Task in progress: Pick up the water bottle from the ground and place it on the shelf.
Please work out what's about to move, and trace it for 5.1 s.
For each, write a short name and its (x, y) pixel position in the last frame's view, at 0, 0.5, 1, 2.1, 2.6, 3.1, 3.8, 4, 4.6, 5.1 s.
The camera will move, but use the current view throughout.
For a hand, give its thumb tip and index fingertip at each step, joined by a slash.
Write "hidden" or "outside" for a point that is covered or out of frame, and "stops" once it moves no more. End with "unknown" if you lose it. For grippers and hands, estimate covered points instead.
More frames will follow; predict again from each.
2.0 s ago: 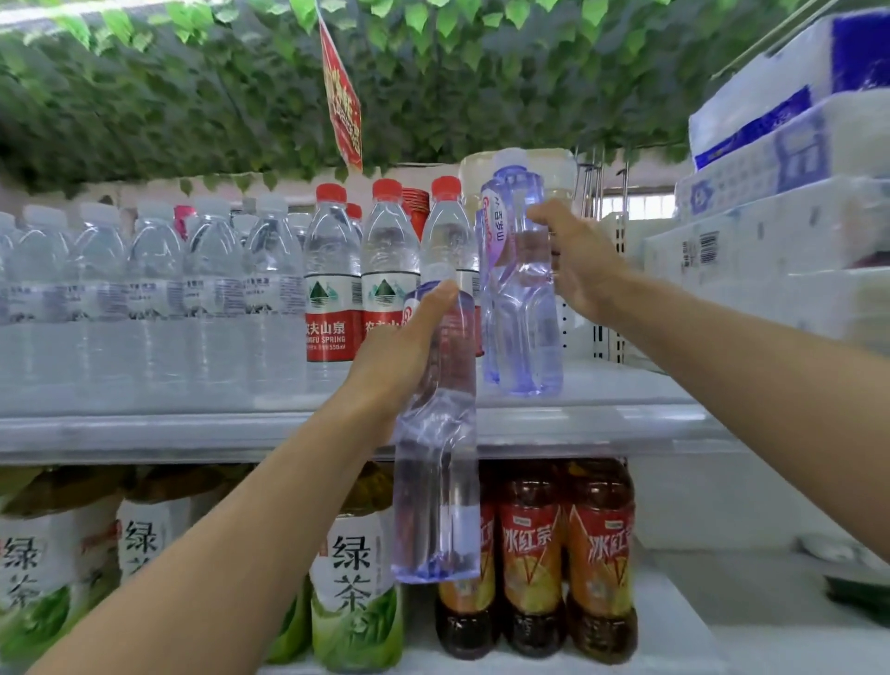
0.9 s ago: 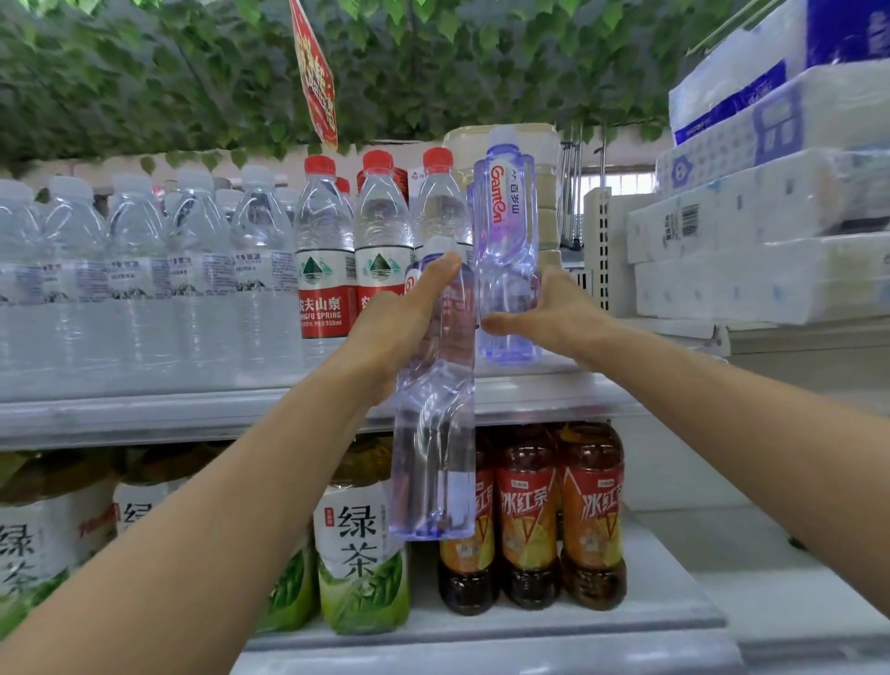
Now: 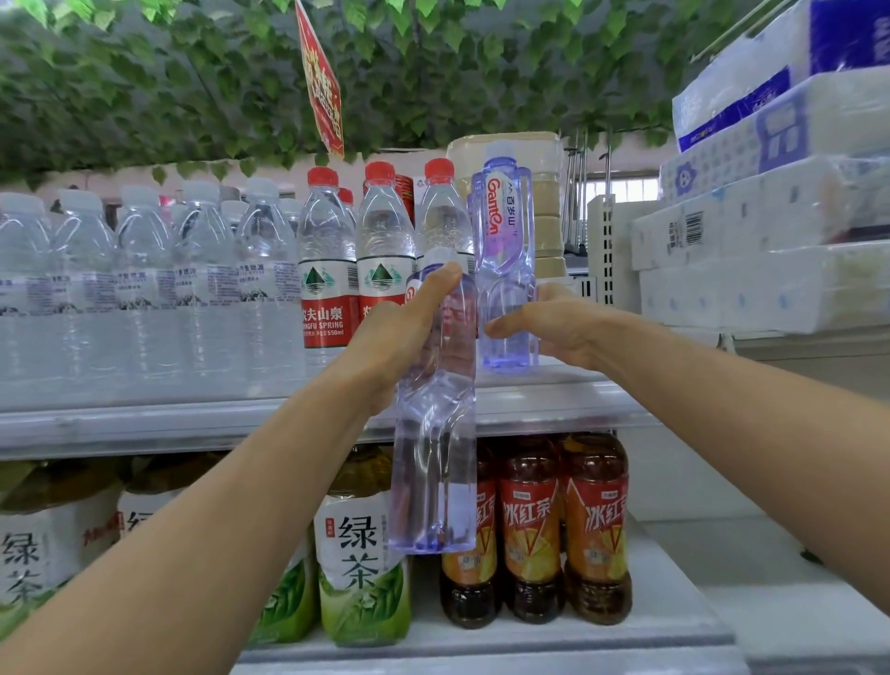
clear purple Ganten water bottle: (435, 406) (437, 405) (438, 404) (468, 359) (566, 244) (574, 257) (559, 263) (552, 265) (554, 268) (541, 274)
left hand: (457, 260)/(449, 328) (460, 262)/(455, 330) (463, 262)/(454, 319) (406, 205)/(451, 264) (487, 169)/(497, 202) (513, 282)/(486, 231) (533, 239)/(506, 158) (531, 239)/(506, 160) (532, 252)/(506, 171) (465, 414)/(453, 365)
right hand: (473, 337)/(491, 309) (481, 327)/(506, 304) (470, 329)/(498, 303) (429, 354)/(443, 331) (528, 255)/(527, 247) (536, 268)/(555, 255) (542, 312)/(568, 296) (538, 311)/(561, 294) (544, 305)/(566, 272) (541, 387)/(541, 351)

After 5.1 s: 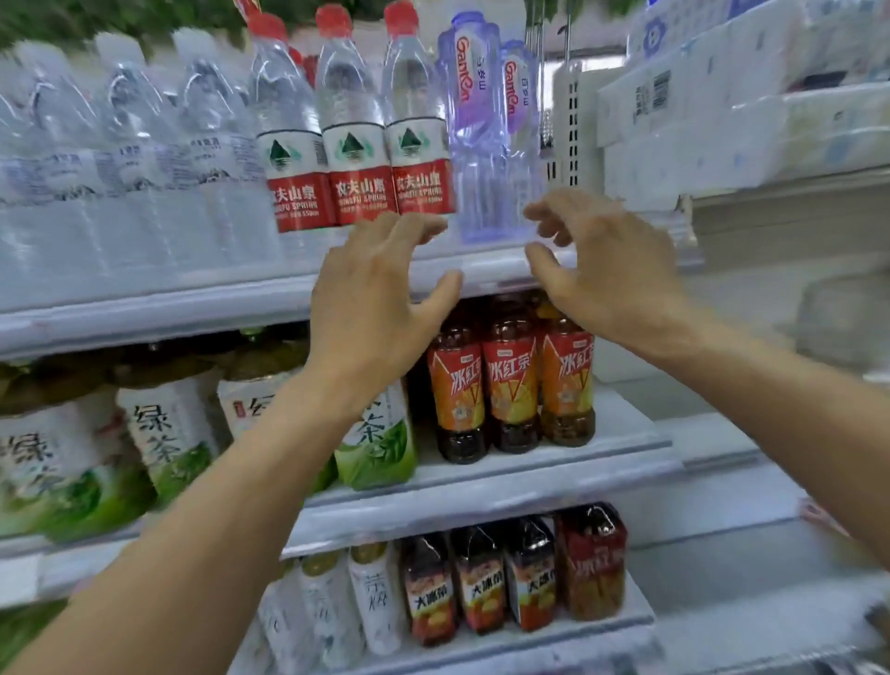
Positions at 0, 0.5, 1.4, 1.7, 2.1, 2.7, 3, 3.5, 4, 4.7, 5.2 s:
clear purple Ganten water bottle: hidden outside outside outside outside outside outside outside (408, 504) (487, 250) (503, 240)
clear purple Ganten water bottle: hidden outside outside outside outside outside outside outside (523, 498) (584, 56) (543, 122)
left hand: (459, 266)/(441, 225) outside/(427, 652) outside outside outside outside outside (390, 598)/(410, 552) (441, 348)/(442, 326) (504, 101)/(499, 138) (535, 77)/(512, 131)
right hand: (525, 240)/(523, 209) (515, 644)/(512, 613) outside outside outside outside outside (452, 612)/(461, 606) (448, 334)/(473, 316) outside (524, 16)/(527, 57)

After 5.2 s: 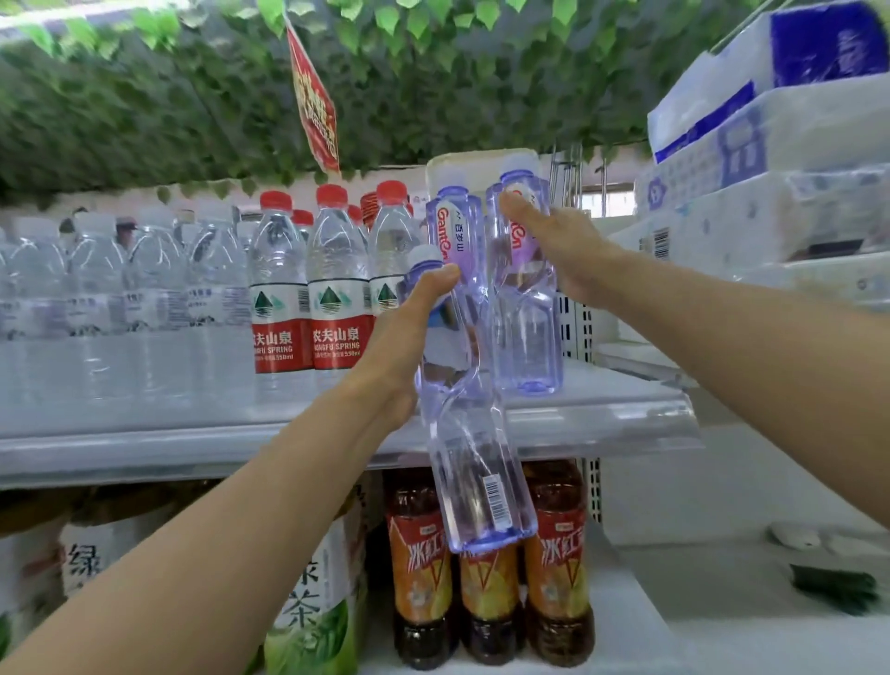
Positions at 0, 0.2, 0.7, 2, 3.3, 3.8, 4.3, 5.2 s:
clear purple Ganten water bottle: (456, 257) (456, 257) (456, 257) (456, 257) (456, 257) (456, 257) (456, 257) (466, 287)
clear purple Ganten water bottle: (466, 404) (471, 406) (472, 410) (471, 413) (416, 357) (545, 222) (532, 277) (532, 278)
clear purple Ganten water bottle: (526, 278) (525, 277) (519, 282) (517, 284) (502, 292) (502, 292) (502, 292) hidden
left hand: (479, 261)/(480, 295) (474, 269)/(482, 304) (465, 276)/(464, 303) (468, 280)/(466, 302) (399, 182)/(403, 248) (465, 220)/(431, 179) (474, 226)/(444, 164) (481, 223)/(479, 172)
right hand: (492, 197)/(508, 223) (490, 318)/(543, 277) (488, 326)/(522, 298) (479, 327)/(520, 314) (368, 422)/(416, 376) (504, 272)/(536, 250) (489, 320)/(530, 291) (503, 337)/(543, 304)

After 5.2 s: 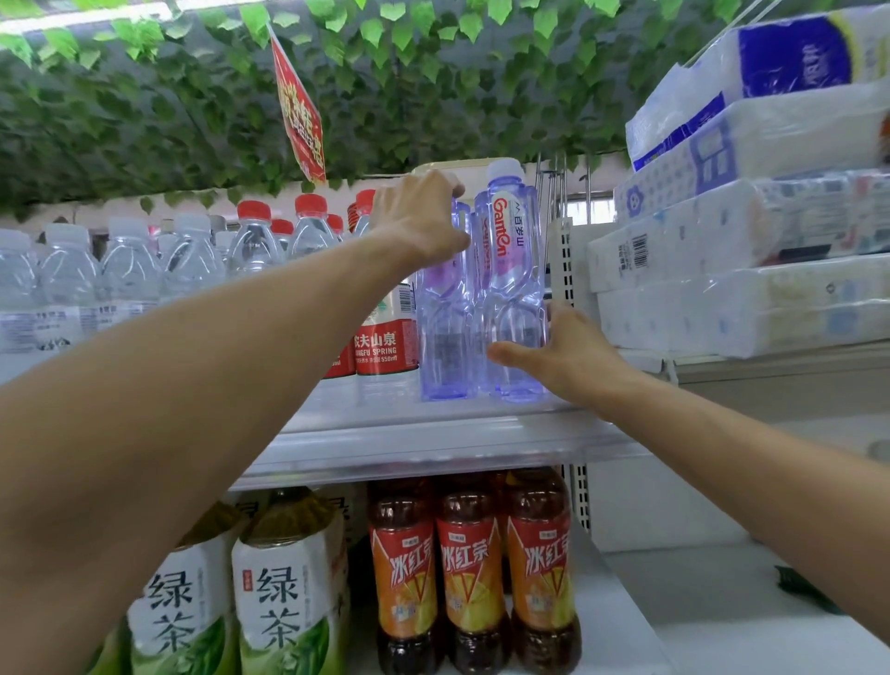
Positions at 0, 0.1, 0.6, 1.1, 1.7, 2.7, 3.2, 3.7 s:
clear purple Ganten water bottle: (446, 295) (446, 296) (446, 294) (444, 297) (445, 293) (432, 293) stops
left hand: (460, 231)/(457, 181) (456, 230)/(459, 179) (461, 227)/(455, 184) (457, 237)/(455, 185) (475, 310)/(441, 181) (449, 206)/(440, 184) (446, 207)/(428, 184) (443, 210)/(429, 186)
right hand: (484, 345)/(524, 310) (480, 345)/(522, 311) (479, 343)/(515, 306) (477, 344)/(507, 330) (473, 346)/(513, 311) (474, 353)/(515, 306) (518, 253)/(522, 271) (533, 251)/(526, 277)

